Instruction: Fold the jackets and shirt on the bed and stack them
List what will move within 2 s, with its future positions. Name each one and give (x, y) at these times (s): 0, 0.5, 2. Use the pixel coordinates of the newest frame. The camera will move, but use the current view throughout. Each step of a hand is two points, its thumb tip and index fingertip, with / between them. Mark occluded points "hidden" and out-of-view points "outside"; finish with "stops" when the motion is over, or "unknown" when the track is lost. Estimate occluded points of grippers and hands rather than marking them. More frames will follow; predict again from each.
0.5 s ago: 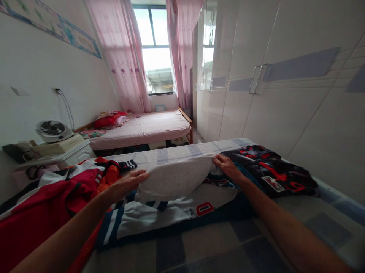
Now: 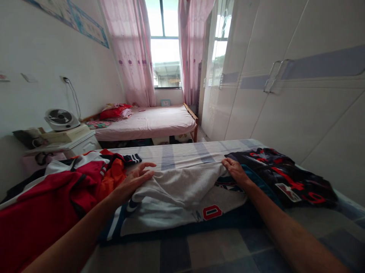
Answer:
teal and grey varsity jacket: (182, 202) (183, 201) (190, 204)
left hand: (153, 172)/(155, 170) (148, 184)/(150, 175) (189, 218)/(188, 198)
right hand: (222, 159)/(222, 165) (218, 165)/(215, 161) (274, 223)/(271, 211)

